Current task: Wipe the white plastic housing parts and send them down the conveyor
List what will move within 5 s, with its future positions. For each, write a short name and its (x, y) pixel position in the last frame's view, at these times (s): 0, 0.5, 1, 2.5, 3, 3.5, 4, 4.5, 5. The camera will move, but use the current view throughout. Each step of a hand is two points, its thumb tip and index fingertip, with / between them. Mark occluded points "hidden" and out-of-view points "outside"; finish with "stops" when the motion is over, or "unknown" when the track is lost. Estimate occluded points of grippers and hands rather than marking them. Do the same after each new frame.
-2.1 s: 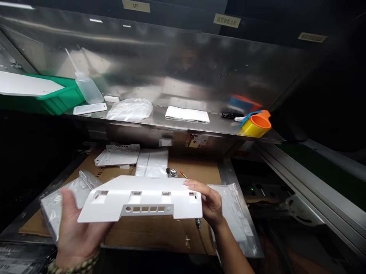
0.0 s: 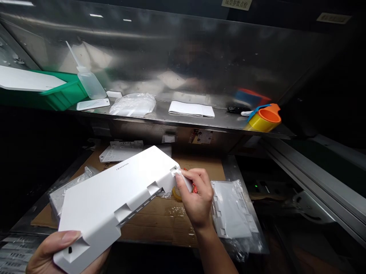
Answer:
white plastic Huawei housing: hidden (125, 204) (134, 200) (132, 194) (121, 191) (134, 198) (143, 201) (150, 206) (147, 211)
small white wiping cloth: (183, 179) (193, 178) (182, 188) (151, 206) (146, 201) (190, 171) (201, 177) (199, 187) (197, 186)
right hand: (182, 176)/(180, 172) (189, 175)/(187, 170) (179, 185)/(178, 181) (148, 207)/(146, 202) (142, 200)/(140, 196) (188, 171)/(183, 172) (199, 178)/(196, 178) (196, 188)/(196, 185) (195, 186)/(193, 185)

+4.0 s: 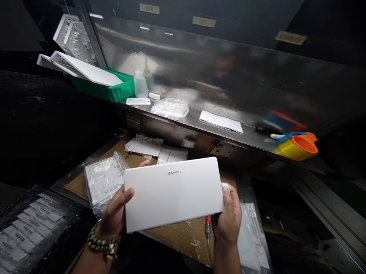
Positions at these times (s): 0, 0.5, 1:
white plastic Huawei housing: (173, 193) (174, 200) (173, 204)
small white wiping cloth: (226, 187) (220, 196) (218, 195)
left hand: (134, 184)/(141, 168) (155, 172)/(147, 183) (144, 171)/(144, 183)
right hand: (226, 188)/(220, 187) (219, 197)/(216, 194) (217, 195)/(212, 193)

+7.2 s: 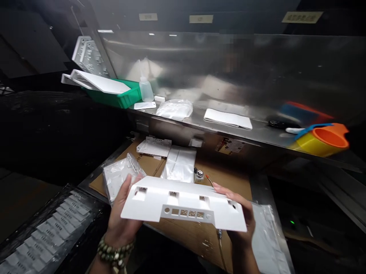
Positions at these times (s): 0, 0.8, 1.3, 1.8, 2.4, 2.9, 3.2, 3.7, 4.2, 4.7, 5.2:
white plastic Huawei housing: (183, 204) (184, 188) (180, 190) (183, 193) (185, 196) (181, 196) (179, 198) (182, 199) (177, 195) (177, 192) (156, 186)
small white wiping cloth: hidden hidden hidden hidden hidden hidden hidden hidden hidden (200, 198) (203, 190)
right hand: (225, 214)/(229, 199) (247, 211)/(230, 198) (242, 216)/(227, 202) (242, 210)/(230, 197) (245, 214)/(233, 201) (208, 215)/(209, 208) (226, 198)/(226, 192) (212, 195)/(225, 179) (215, 199)/(218, 195) (211, 193)/(212, 183) (202, 188)/(203, 187)

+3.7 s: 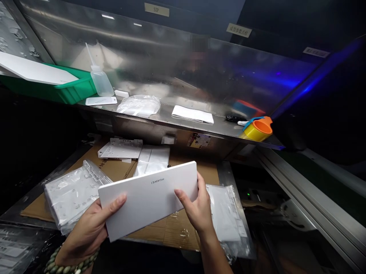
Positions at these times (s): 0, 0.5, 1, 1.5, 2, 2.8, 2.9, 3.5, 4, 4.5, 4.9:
white plastic Huawei housing: (150, 199) (144, 196) (145, 194) (118, 193) (106, 193) (117, 187) (118, 185) (130, 184) (131, 187) (132, 189) (132, 186)
small white wiping cloth: hidden hidden (173, 194) (177, 186) (173, 171) (176, 165) (167, 165) (116, 206) (155, 173) (167, 165) (114, 214)
left hand: (128, 192)/(127, 186) (131, 206)/(132, 200) (131, 201)/(131, 199) (113, 201)/(113, 197) (101, 202)/(100, 200) (111, 200)/(111, 194) (113, 200)/(115, 194) (121, 202)/(127, 193) (125, 204)/(129, 197) (123, 206)/(127, 201) (122, 204)/(130, 197)
right hand: (180, 188)/(192, 171) (184, 192)/(186, 187) (182, 186)/(183, 177) (176, 184)/(177, 182) (173, 170)/(175, 170) (172, 165)/(173, 165) (166, 167)/(167, 167) (127, 202)/(122, 198) (154, 175)/(150, 175) (165, 167)/(162, 168) (121, 212)/(115, 210)

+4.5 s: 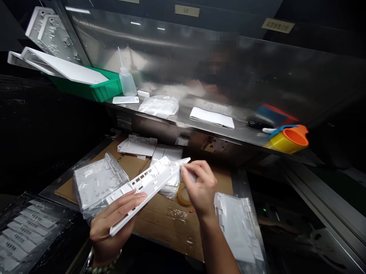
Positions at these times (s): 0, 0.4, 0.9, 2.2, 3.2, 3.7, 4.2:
white plastic Huawei housing: (148, 188) (148, 184) (146, 193) (142, 176) (127, 184) (129, 193) (137, 206)
small white wiping cloth: (184, 168) (131, 211) (212, 158) (128, 214) (183, 183) (193, 173) (189, 166)
left hand: (138, 203)/(143, 200) (138, 201)/(146, 195) (135, 203)/(135, 198) (129, 173)/(135, 164) (95, 198)/(98, 167) (98, 208)/(105, 180) (99, 230)/(107, 185)
right hand: (182, 170)/(179, 171) (138, 211)/(133, 208) (212, 156)/(211, 157) (140, 217)/(132, 210) (188, 184)/(183, 180) (196, 176)/(191, 173) (194, 169)/(189, 165)

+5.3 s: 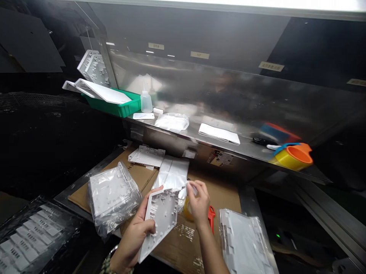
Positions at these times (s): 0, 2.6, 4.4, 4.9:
white plastic Huawei housing: (160, 218) (136, 228) (159, 232) (159, 224)
small white wiping cloth: (189, 185) (193, 209) stops
left hand: (157, 229)/(156, 186) (122, 231)/(119, 224) (182, 194)/(180, 191) (177, 195)/(175, 195)
right hand: (190, 187)/(188, 185) (209, 219)/(210, 216) (193, 217)/(186, 216) (187, 207)/(180, 210)

